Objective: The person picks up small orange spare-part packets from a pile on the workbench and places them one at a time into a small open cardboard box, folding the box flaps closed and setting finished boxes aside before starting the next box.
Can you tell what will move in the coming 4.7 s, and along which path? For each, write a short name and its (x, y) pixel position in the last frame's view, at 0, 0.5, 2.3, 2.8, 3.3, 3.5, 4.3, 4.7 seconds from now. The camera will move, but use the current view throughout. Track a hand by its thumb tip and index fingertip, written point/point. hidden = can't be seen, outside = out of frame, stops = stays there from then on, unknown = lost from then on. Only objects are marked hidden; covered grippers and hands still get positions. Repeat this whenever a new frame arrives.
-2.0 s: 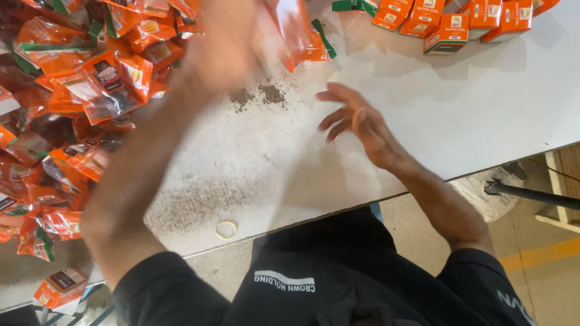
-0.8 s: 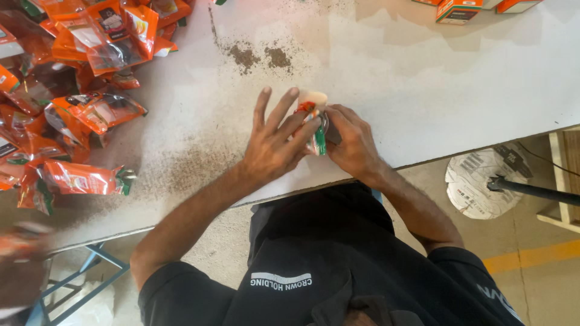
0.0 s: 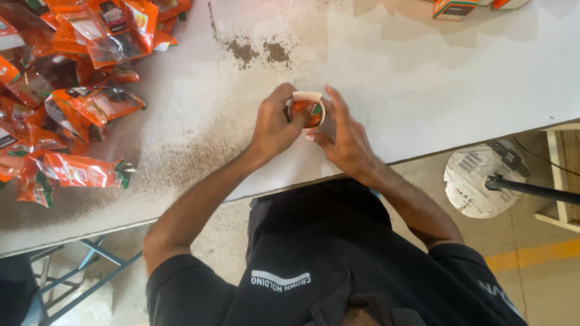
small orange cardboard box: (306, 110) (305, 114) (402, 3) stops
small orange cardboard box: hidden hidden (310, 104) (315, 111) (309, 114) (311, 119) (303, 111) (306, 119)
orange and green plastic packet: hidden hidden hidden (270, 14) (309, 120) (307, 121) (301, 114) hidden
left hand: (304, 110)/(297, 100) (298, 114)/(306, 106) (308, 112)/(310, 80) (258, 9)/(264, 1) (301, 125)/(306, 116) (308, 131)/(303, 109) (294, 117)/(300, 103) (297, 126)/(310, 111)
right hand: (308, 137)/(325, 94) (316, 127)/(311, 100) (303, 126)/(320, 75) (313, 128)/(320, 95) (315, 131)/(313, 102) (310, 136)/(311, 100) (312, 132)/(307, 106) (314, 127)/(321, 108)

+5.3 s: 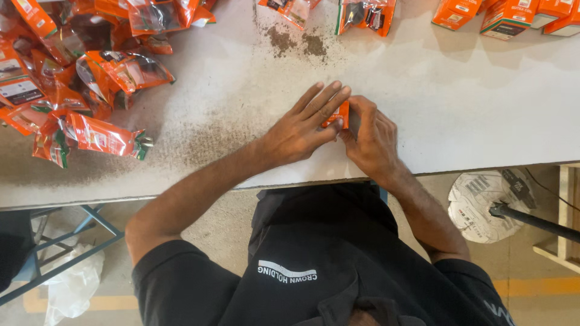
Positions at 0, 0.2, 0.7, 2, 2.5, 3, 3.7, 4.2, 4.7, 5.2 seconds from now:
small orange cardboard box: (337, 116) (346, 114) (479, 37) stops
small orange cardboard box: hidden hidden hidden (346, 112) (338, 109) (335, 107) (339, 115) (404, 48) (459, 8) (459, 8)
orange and green plastic packet: (290, 8) (290, 8) (290, 8) (328, 118) (328, 114) hidden hidden hidden hidden hidden
orange and green plastic packet: (366, 15) (366, 15) (366, 15) (366, 15) (366, 15) (366, 15) (366, 15) (366, 15) (366, 15) (379, 14)
left hand: (331, 133)/(333, 122) (326, 137)/(343, 117) outside (330, 131)/(330, 113) (326, 107)/(323, 104) (319, 105)/(327, 102) (324, 122)/(324, 114) (250, 41)/outside unknown
right hand: (339, 126)/(354, 100) (343, 124)/(356, 100) (337, 115)/(375, 80) (329, 137)/(337, 108) (326, 134)/(343, 105) (335, 126)/(334, 100) (333, 132)/(349, 111) (362, 98)/(404, 59) (343, 115)/(361, 72) (342, 127)/(355, 91)

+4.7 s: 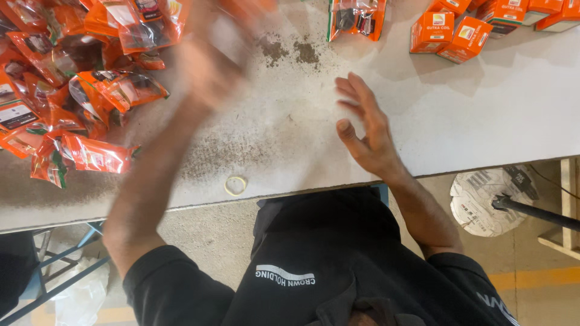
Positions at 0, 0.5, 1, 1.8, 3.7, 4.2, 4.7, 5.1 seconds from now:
small orange cardboard box: hidden (349, 116) (347, 133) (326, 127) (445, 31) stops
small orange cardboard box: hidden hidden hidden hidden hidden (320, 118) (335, 122) (333, 126)
orange and green plastic packet: (356, 18) (368, 18) (328, 135) (319, 126) hidden hidden hidden hidden
right hand: (339, 121)/(354, 77) (339, 133)/(350, 96) (328, 141)/(333, 112) (320, 144)/(336, 110) (349, 108)/(395, 62) (324, 143)/(346, 81) (330, 140)/(343, 97) (322, 146)/(332, 112)

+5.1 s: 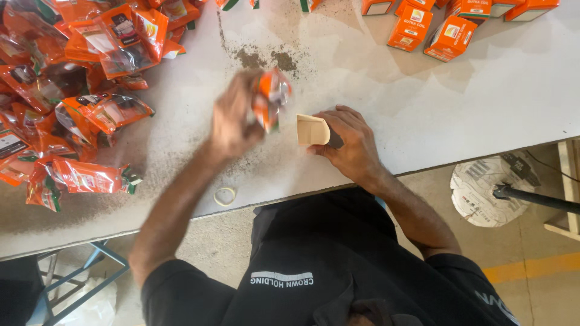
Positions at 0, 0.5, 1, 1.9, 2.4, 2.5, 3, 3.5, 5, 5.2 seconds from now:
small orange cardboard box: (314, 130) (310, 132) (307, 127) (309, 130) (312, 132) (310, 131) (374, 17) (408, 10) stops
orange and green plastic packet: (270, 98) (308, 136) (308, 128) hidden hidden hidden hidden hidden hidden hidden
left hand: (275, 110)/(267, 80) (319, 147)/(311, 130) (309, 128)/(297, 104) (299, 127)/(307, 117) (309, 144)/(303, 135) (312, 153)/(301, 140) (219, 73)/(212, 53) unknown
right hand: (310, 150)/(317, 116) (316, 144)/(317, 115) (310, 149)/(319, 114) (314, 140)/(318, 127) (315, 139)/(323, 119) (313, 140)/(320, 109) (373, 51)/(386, 13) (314, 116)/(310, 81) (311, 148)/(318, 110) (306, 149)/(312, 113)

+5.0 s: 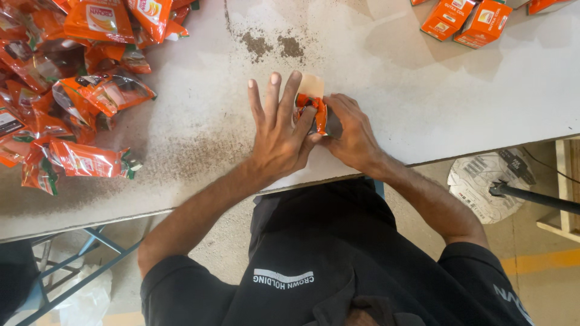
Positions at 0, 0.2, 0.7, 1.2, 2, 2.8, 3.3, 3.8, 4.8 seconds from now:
small orange cardboard box: (313, 109) (311, 108) (309, 114) (303, 114) (307, 125) (337, 86) (404, 6) stops
small orange cardboard box: hidden hidden hidden hidden hidden hidden hidden (324, 110) (308, 117)
left hand: (322, 133)/(311, 109) (319, 126)/(311, 111) (312, 123)/(310, 118) (299, 113)/(286, 95) (299, 131)/(304, 113) (265, 95)/(260, 56) outside unknown
right hand: (314, 138)/(322, 100) (309, 139)/(316, 102) (308, 142)/(317, 102) (308, 140)/(319, 101) (317, 137)/(324, 122) (332, 110)/(339, 73) (308, 124)/(335, 69) (321, 129)/(328, 93) (313, 139)/(313, 109)

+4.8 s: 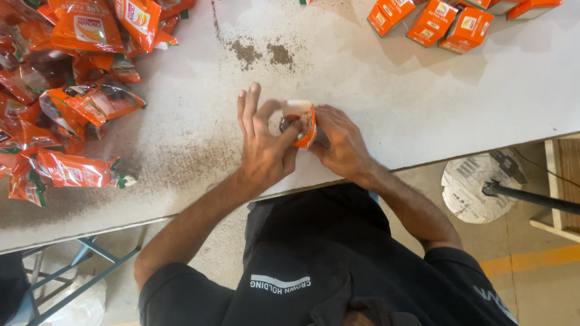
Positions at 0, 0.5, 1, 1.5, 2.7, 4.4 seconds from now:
left hand: (297, 130)/(299, 125) (291, 124)/(292, 113) (297, 118)/(295, 118) (296, 117)/(290, 115) (301, 140)/(299, 132) (331, 11)/outside
right hand: (306, 145)/(304, 115) (301, 144)/(320, 103) (302, 147)/(312, 103) (302, 146)/(306, 115) (309, 144)/(314, 110) (318, 125)/(324, 91)

